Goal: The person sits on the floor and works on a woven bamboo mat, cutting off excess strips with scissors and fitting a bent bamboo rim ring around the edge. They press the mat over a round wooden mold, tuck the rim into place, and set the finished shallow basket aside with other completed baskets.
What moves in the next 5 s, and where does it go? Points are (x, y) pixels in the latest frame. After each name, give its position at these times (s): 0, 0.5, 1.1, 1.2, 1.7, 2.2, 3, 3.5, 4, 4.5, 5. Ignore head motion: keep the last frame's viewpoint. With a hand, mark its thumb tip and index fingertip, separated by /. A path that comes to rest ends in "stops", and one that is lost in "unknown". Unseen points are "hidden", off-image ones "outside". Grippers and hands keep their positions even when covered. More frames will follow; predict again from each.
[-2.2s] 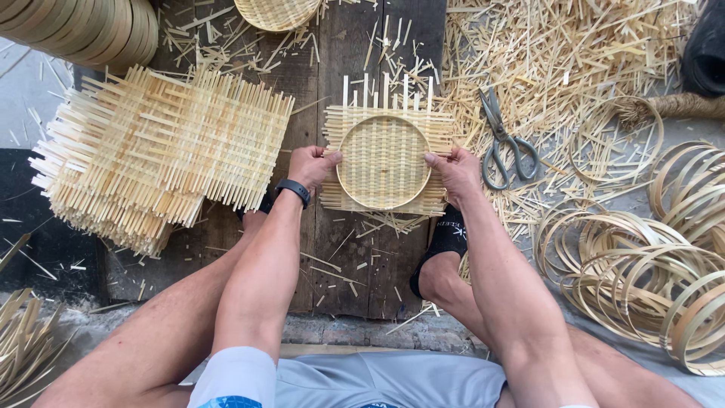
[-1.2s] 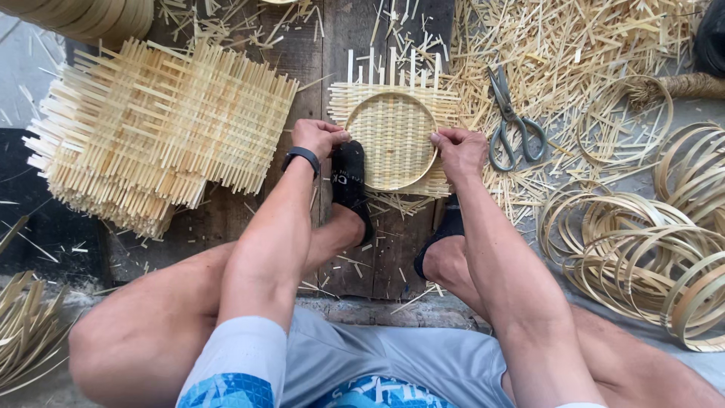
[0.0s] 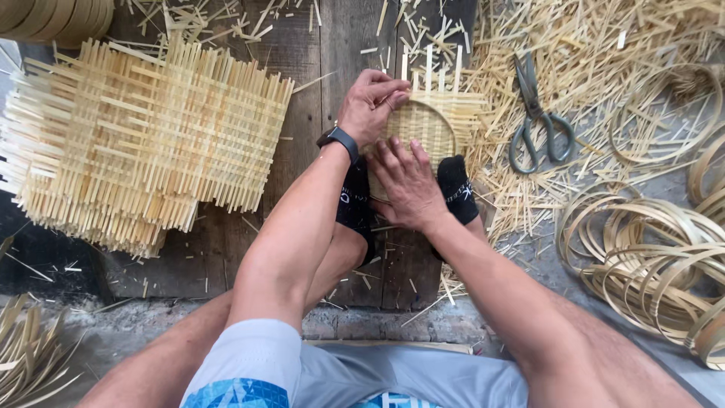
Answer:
woven bamboo mat (basket body): (417, 134) (404, 151) (432, 128) (410, 147) (404, 146) (408, 141) (406, 148) (415, 154) (413, 155) (411, 155) (406, 152)
bamboo rim ring: (410, 147) (402, 155) (424, 122) (403, 142) (397, 147) (400, 142) (400, 148) (408, 155) (406, 156) (403, 155) (399, 152)
round wooden mold: hidden hidden (414, 122) (401, 137) (397, 147) (400, 139) (399, 147) (407, 155) (406, 153) stops
metal scissors: (535, 114) (535, 114) (535, 114) (538, 113) (540, 178) (537, 102) (469, 132) stops
left hand: (406, 95)/(409, 87) (406, 91)/(407, 97) (401, 161)/(406, 155) (389, 180)/(399, 174) (426, 167)/(399, 108) (415, 172)/(424, 119) (416, 171)/(409, 119) (411, 187)/(430, 135) (421, 183)/(429, 128) (418, 181)/(418, 126) (430, 176)/(403, 115)
right hand: (377, 196)/(375, 154) (414, 101)/(411, 107) (566, 155)/(565, 155) (532, 144)/(545, 129) (533, 200)/(539, 190) (521, 123)/(541, 137) (488, 141)/(504, 139) (488, 140)/(506, 135) (488, 143)/(505, 138) (490, 138)/(502, 136) (484, 140)/(507, 131)

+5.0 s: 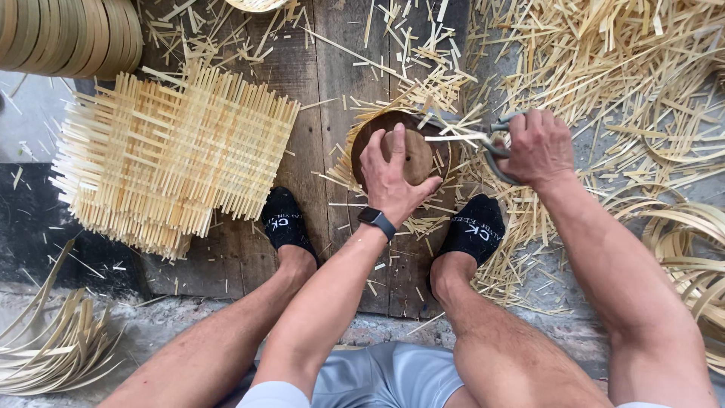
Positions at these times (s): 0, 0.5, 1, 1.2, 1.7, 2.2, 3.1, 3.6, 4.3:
woven bamboo mat (basket body): (399, 159) (406, 160) (402, 154) (403, 154) (404, 157) (404, 160) (416, 169) stops
bamboo rim ring: (399, 159) (406, 160) (402, 154) (403, 154) (404, 157) (404, 160) (416, 169) stops
round wooden mold: (401, 158) (407, 161) (405, 158) (405, 158) (408, 160) (405, 164) (417, 174) (413, 173) (413, 169)
metal scissors: (478, 133) (467, 134) (471, 130) (474, 127) (467, 127) (482, 129) (561, 101) stops
left hand: (434, 182)/(398, 121) (415, 199)/(432, 139) (424, 192)/(423, 132) (414, 196)/(430, 138) (422, 193)/(435, 141) (398, 205)/(437, 167) (417, 117)/(408, 114) (376, 156)/(368, 148) (385, 190)/(389, 190)
right hand: (498, 142)/(523, 132) (500, 143)/(519, 130) (505, 135)/(518, 134) (497, 144)/(518, 130) (498, 141)/(516, 132) (499, 140)/(521, 139) (454, 156)/(458, 159) (453, 176)/(452, 175) (450, 181)/(452, 186)

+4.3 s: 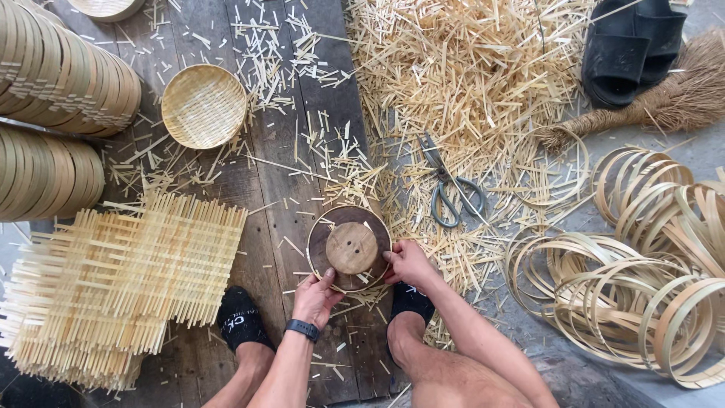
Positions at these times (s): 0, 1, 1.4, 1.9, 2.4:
woven bamboo mat (basket body): (350, 248) (358, 227) (354, 222) (313, 216) (321, 205)
bamboo rim ring: (350, 248) (358, 227) (354, 222) (313, 216) (321, 205)
round wooden mold: (351, 247) (368, 233) (363, 235) (416, 226) (420, 234)
left hand: (331, 270)/(335, 269) (336, 265)/(330, 239) (345, 225)/(343, 213) (276, 231)/(285, 226) (302, 247)/(319, 231)
right hand: (383, 252)/(386, 255) (363, 245)/(383, 223) (346, 257)/(374, 228) (441, 242)/(424, 227) (438, 247)/(432, 229)

